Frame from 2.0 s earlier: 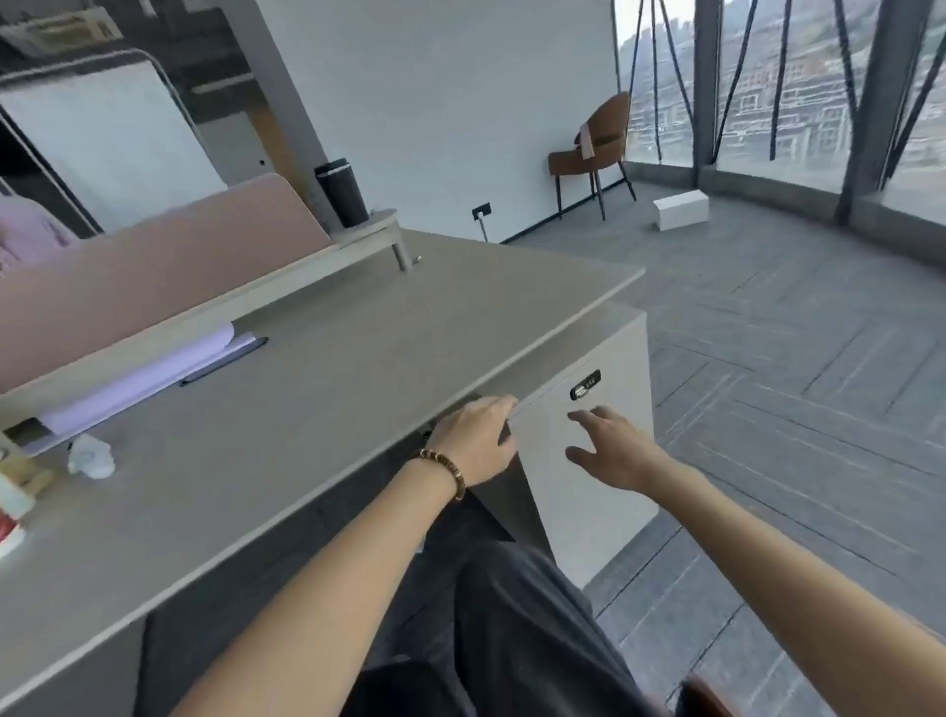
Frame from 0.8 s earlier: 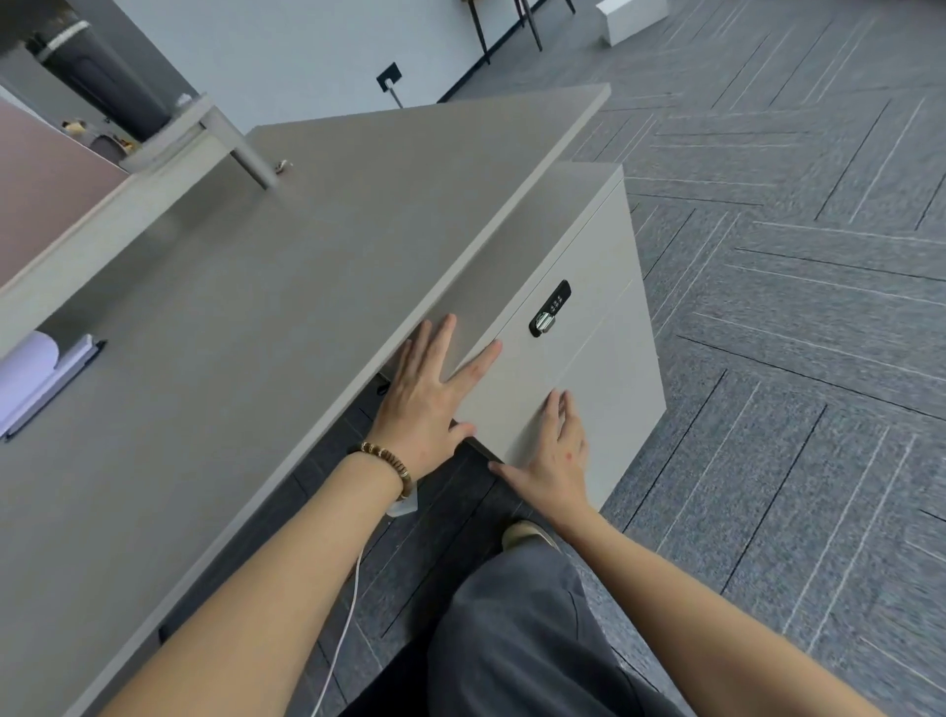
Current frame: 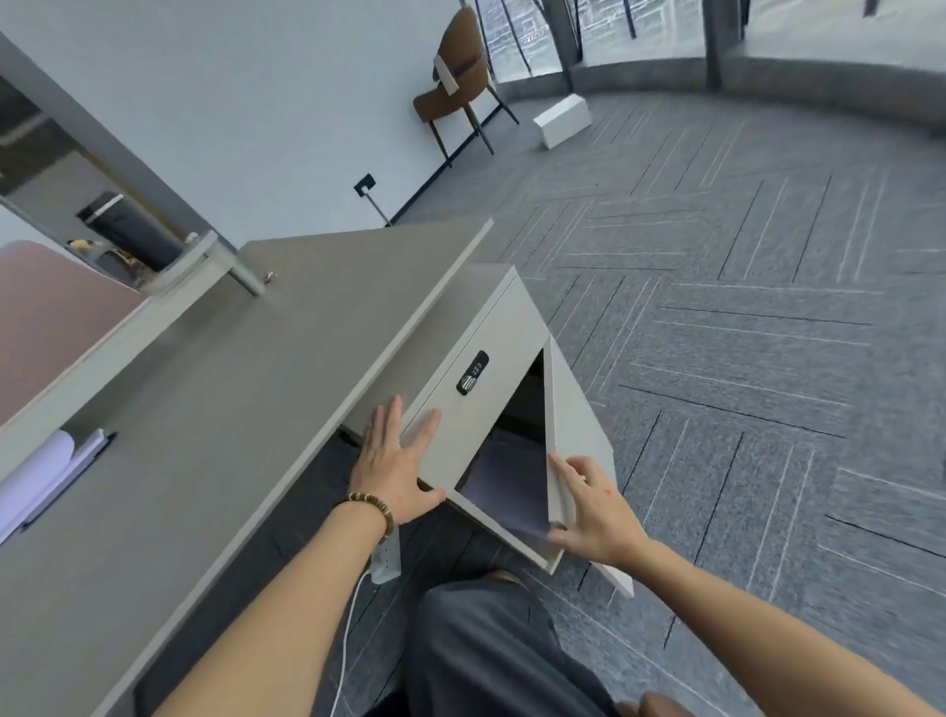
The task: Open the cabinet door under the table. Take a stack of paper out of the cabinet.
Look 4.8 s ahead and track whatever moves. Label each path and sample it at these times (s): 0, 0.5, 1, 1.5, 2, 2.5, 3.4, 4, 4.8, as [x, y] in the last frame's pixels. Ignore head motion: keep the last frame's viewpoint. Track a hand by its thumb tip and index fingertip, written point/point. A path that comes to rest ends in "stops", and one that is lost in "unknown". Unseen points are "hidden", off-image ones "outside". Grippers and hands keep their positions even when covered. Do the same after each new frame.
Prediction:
light grey cabinet door: [579, 446] [629, 439] [654, 413] [653, 389] stops
stack of white paper: [510, 480] [510, 480] [510, 480] [510, 480] [510, 480] [510, 480] [510, 480] [521, 470] [535, 477]
left hand: [448, 491]/[434, 403] [461, 499]/[428, 395] [463, 467]/[410, 395] [492, 461]/[469, 407] [551, 473]/[523, 443] [539, 488]/[528, 479] [547, 513]/[516, 506] [551, 503]/[523, 514] [559, 519]/[536, 520]
right hand: [551, 529]/[552, 452] [672, 474]/[661, 424] [664, 415]/[711, 353] [611, 412]/[633, 359] [572, 438]/[587, 415] [562, 446]/[574, 429] [566, 472]/[570, 453] [571, 463]/[576, 460] [595, 481]/[590, 467]

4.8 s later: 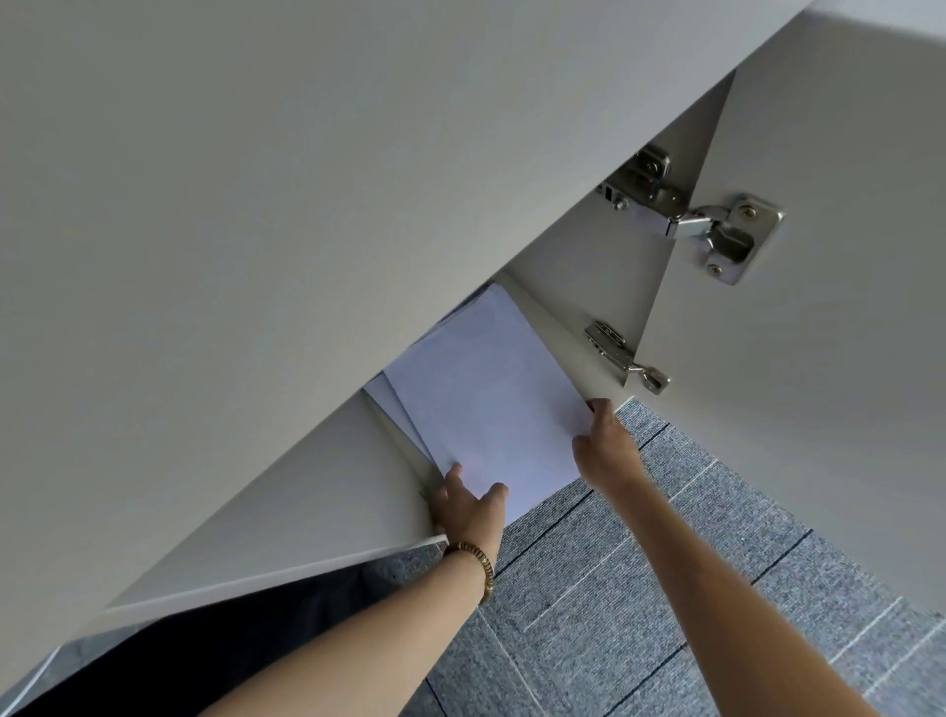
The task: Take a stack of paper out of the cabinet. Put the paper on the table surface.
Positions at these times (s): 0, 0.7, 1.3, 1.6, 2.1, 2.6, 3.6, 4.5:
stack of white paper: [485, 402] [532, 479] [528, 501] [550, 537] outside hidden hidden hidden
left hand: [500, 486]/[461, 463] [503, 532]/[496, 533] [509, 558]/[502, 530] [504, 584]/[497, 540] outside/[522, 635] unknown
right hand: [591, 441]/[591, 408] [600, 479]/[610, 480] [589, 484]/[583, 466] [619, 538]/[611, 508] outside/[735, 640] unknown

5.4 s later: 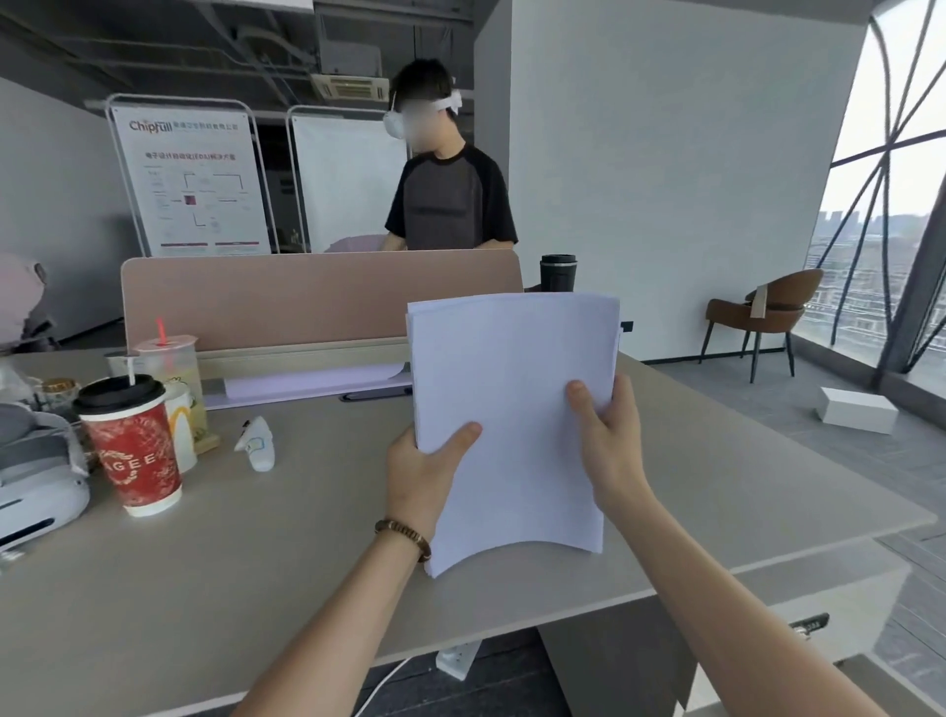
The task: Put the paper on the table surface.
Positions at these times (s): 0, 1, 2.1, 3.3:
stack of white paper: [511, 426] [515, 408] [631, 418] [642, 409]
left hand: [478, 425]/[467, 415] [491, 465]/[486, 456] [615, 416]/[605, 418] [624, 412]/[588, 412]
right hand: [575, 379]/[581, 378] [573, 442]/[573, 437] [659, 415]/[663, 423] [674, 399]/[696, 408]

